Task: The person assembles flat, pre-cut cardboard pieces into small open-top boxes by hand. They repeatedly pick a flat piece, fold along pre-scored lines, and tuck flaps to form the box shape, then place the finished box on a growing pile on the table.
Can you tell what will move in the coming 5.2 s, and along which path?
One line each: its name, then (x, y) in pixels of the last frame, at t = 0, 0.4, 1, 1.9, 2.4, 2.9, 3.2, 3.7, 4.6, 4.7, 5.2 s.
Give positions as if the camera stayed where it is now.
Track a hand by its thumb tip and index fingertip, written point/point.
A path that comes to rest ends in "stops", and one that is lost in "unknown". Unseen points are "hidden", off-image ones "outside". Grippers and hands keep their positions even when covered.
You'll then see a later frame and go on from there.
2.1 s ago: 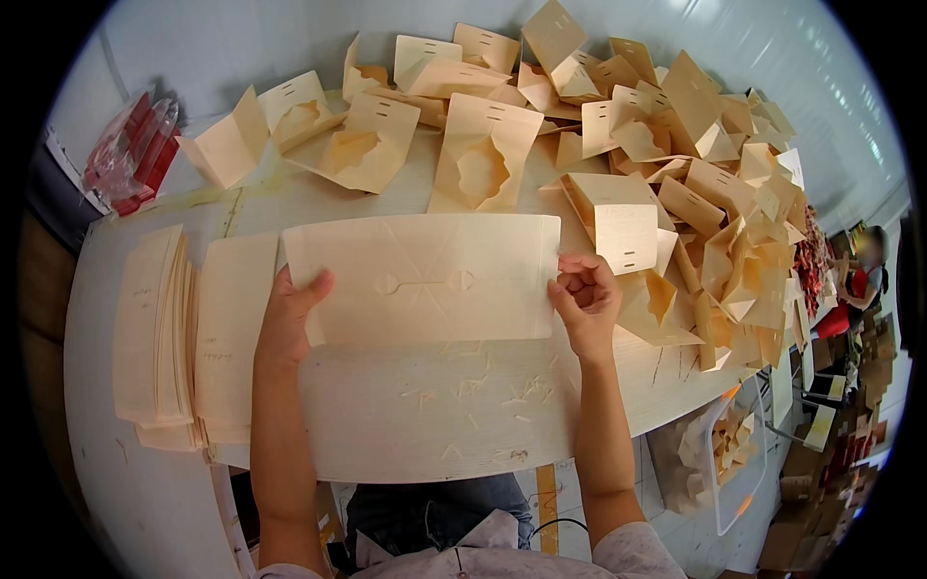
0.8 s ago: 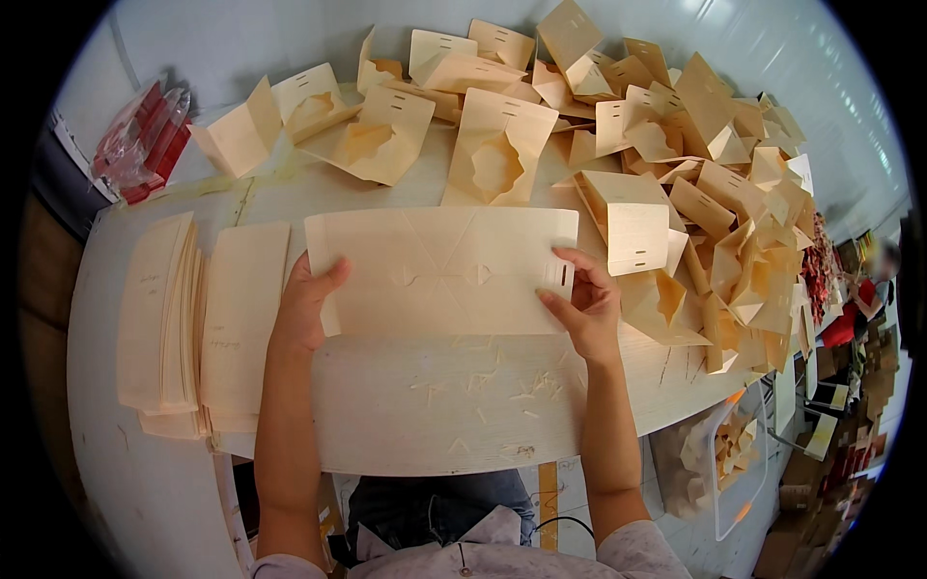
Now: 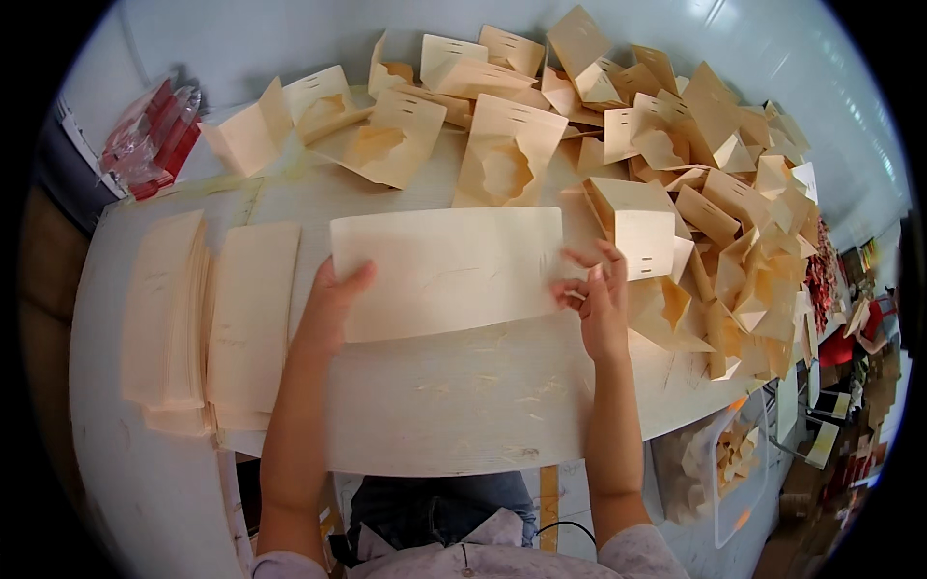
cream pre-cut cardboard box blank: (449, 272) (490, 281) (497, 276) (521, 291) (500, 262) (507, 235) (523, 253) (526, 251) (520, 253) (518, 252) (531, 245)
left hand: (376, 263)/(378, 250) (394, 293)/(406, 264) (403, 291)/(406, 255) (413, 296)/(424, 270) (387, 285)/(391, 262) (409, 284)/(414, 261) (417, 295)/(422, 273) (415, 294)/(423, 270) (401, 291)/(405, 272) (399, 294)/(404, 276) (413, 294)/(428, 284)
right hand: (585, 266)/(598, 244) (575, 270)/(583, 255) (586, 266)/(591, 255) (435, 313)/(441, 303) (471, 323)/(480, 319) (504, 262)/(501, 270) (518, 281)/(513, 287) (516, 284)/(516, 276) (494, 294)/(489, 298) (488, 293)/(483, 294) (514, 272)/(498, 273)

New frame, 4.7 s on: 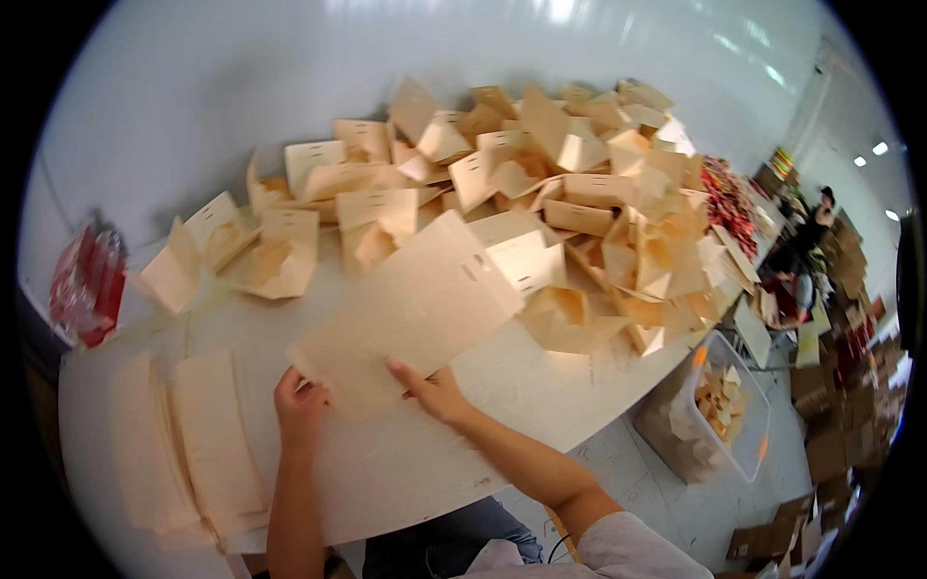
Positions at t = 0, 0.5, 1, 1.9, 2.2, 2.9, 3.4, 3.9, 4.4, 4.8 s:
cream pre-cut cardboard box blank: (408, 317) (417, 308) (412, 313) (372, 374) (381, 394) (374, 401) (394, 418) (359, 380) (393, 387) (366, 432)
left hand: (324, 382)/(324, 366) (334, 379)/(344, 367) (314, 380)/(336, 365) (370, 401)/(363, 367) (377, 423)/(378, 381) (361, 402)/(355, 370) (363, 419)/(367, 383) (333, 394)/(331, 369) (362, 412)/(355, 363) (281, 407)/(339, 339)
right hand: (392, 360)/(392, 362) (407, 336)/(398, 340) (414, 338)/(408, 342) (394, 372)/(419, 312) (378, 399)/(393, 323) (395, 394)/(378, 357) (407, 385)/(393, 359) (395, 380)/(404, 332) (421, 361)/(418, 330) (395, 388)/(383, 361)

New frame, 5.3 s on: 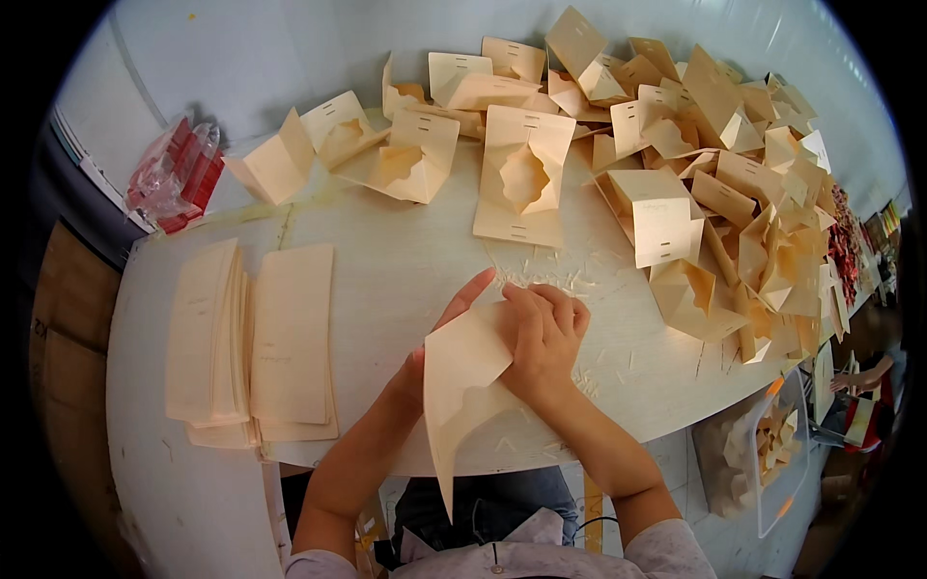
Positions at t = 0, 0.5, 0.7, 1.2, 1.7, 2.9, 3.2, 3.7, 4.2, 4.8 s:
cream pre-cut cardboard box blank: (475, 373) (493, 389) (498, 383) (464, 340) (473, 339) (475, 341) (477, 341) (482, 343) (461, 350) (475, 345)
left hand: (414, 351)/(499, 280) (457, 371)/(504, 290) (456, 358)/(504, 286) (376, 287)/(441, 253) (401, 290)/(452, 282) (397, 304)/(462, 276) (407, 307)/(467, 271) (417, 302)/(469, 270) (448, 307)/(468, 277) (415, 338)/(454, 262)
right hand: (508, 326)/(515, 286) (485, 357)/(499, 318) (482, 354)/(500, 312) (453, 402)/(439, 350) (454, 399)/(451, 342) (446, 407)/(448, 356) (444, 408)/(454, 353) (450, 435)/(449, 364) (442, 419)/(477, 398) (449, 398)/(459, 364)

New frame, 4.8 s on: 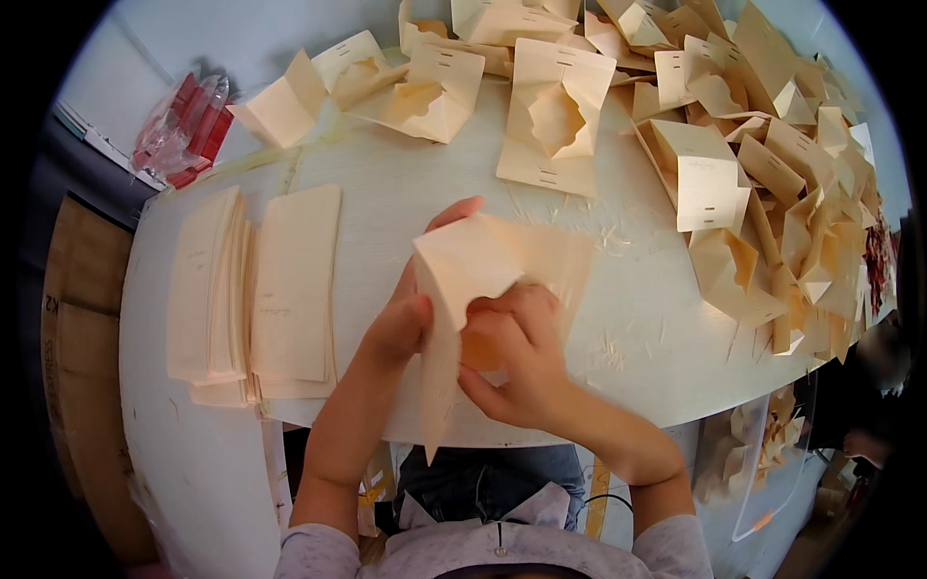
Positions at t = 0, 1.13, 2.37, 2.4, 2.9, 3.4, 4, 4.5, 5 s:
cream pre-cut cardboard box blank: (490, 304) (463, 275) (449, 285) (449, 281) (465, 282) (474, 265) (508, 297) (516, 301) (454, 228)
left hand: (417, 295)/(472, 206) (376, 266)/(436, 183) (390, 204)/(467, 193) (392, 198)/(465, 188) (393, 237)/(450, 195) (424, 244)/(418, 192) (489, 269)/(449, 189) (510, 306)/(482, 201) (414, 277)/(365, 180)
right hand: (457, 364)/(470, 326) (523, 296)/(573, 231) (525, 319)/(588, 255) (522, 337)/(582, 274) (448, 407)/(464, 374) (492, 332)/(494, 296) (524, 363)/(528, 227) (532, 351)/(544, 217) (525, 343)/(607, 218)

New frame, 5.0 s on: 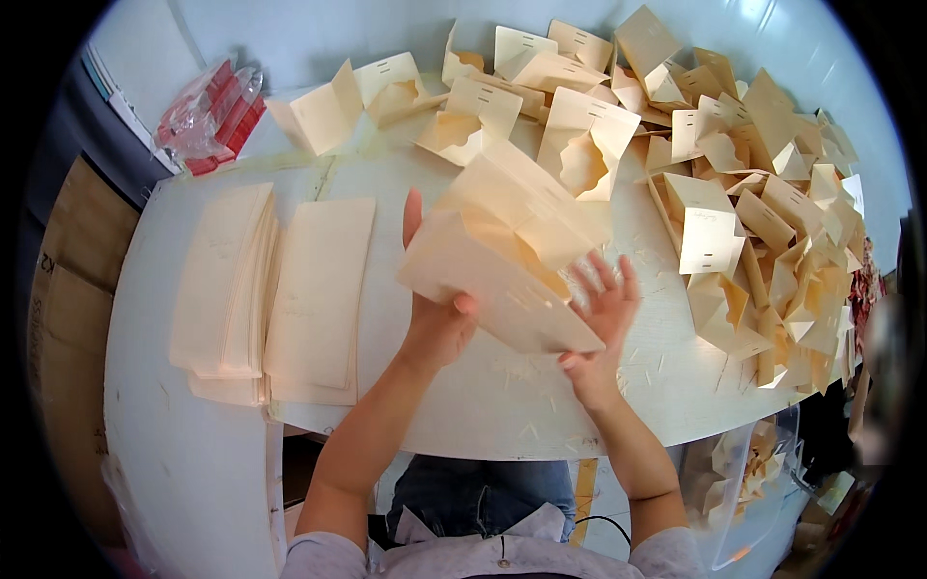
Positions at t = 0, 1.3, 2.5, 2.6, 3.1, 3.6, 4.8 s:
cream pre-cut cardboard box blank: (504, 253) (512, 278) (508, 266) (512, 264) (534, 308) (539, 311) (541, 302)
left hand: (473, 292)/(418, 199) (506, 316)/(443, 235) (509, 319)/(451, 207) (507, 320)/(451, 206) (503, 353)/(486, 267) (513, 296)/(508, 281) (486, 262)/(488, 289)
right hand: (558, 358)/(626, 257) (563, 340)/(582, 325) (563, 326)/(585, 287) (554, 332)/(610, 280) (562, 361)/(626, 258) (586, 298)/(583, 296) (604, 270)/(593, 301)

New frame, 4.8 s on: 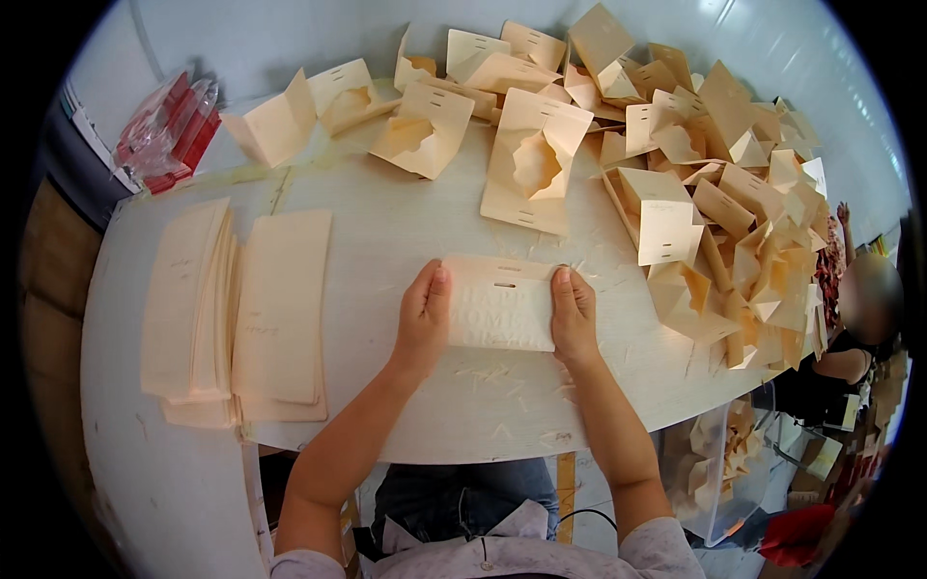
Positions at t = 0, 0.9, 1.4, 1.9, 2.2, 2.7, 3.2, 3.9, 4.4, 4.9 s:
cream pre-cut cardboard box blank: (501, 303) (467, 303) (499, 312) (662, 122) (653, 131) stops
cream pre-cut cardboard box blank: (180, 295) (180, 295) (180, 295) (180, 295) (180, 295) (180, 295) (180, 295) (182, 321) (537, 252) (489, 288)
left hand: (442, 267)/(447, 293) (407, 272)/(427, 284) (443, 285)/(459, 283) (427, 258)/(447, 253) (453, 272)/(459, 261) (238, 304)/(202, 267) (197, 368)/(153, 327) (147, 342)/(146, 350) (485, 348)/(502, 321) (467, 302)/(467, 276)
right hand: (562, 267)/(552, 298) (556, 284)/(540, 295) (566, 282)/(548, 297) (681, 166)/(693, 166) (577, 264)/(609, 239) (526, 305)/(527, 289) (525, 310)/(523, 292) (521, 306)/(517, 291) (496, 321)/(512, 254) (512, 317)/(494, 282)

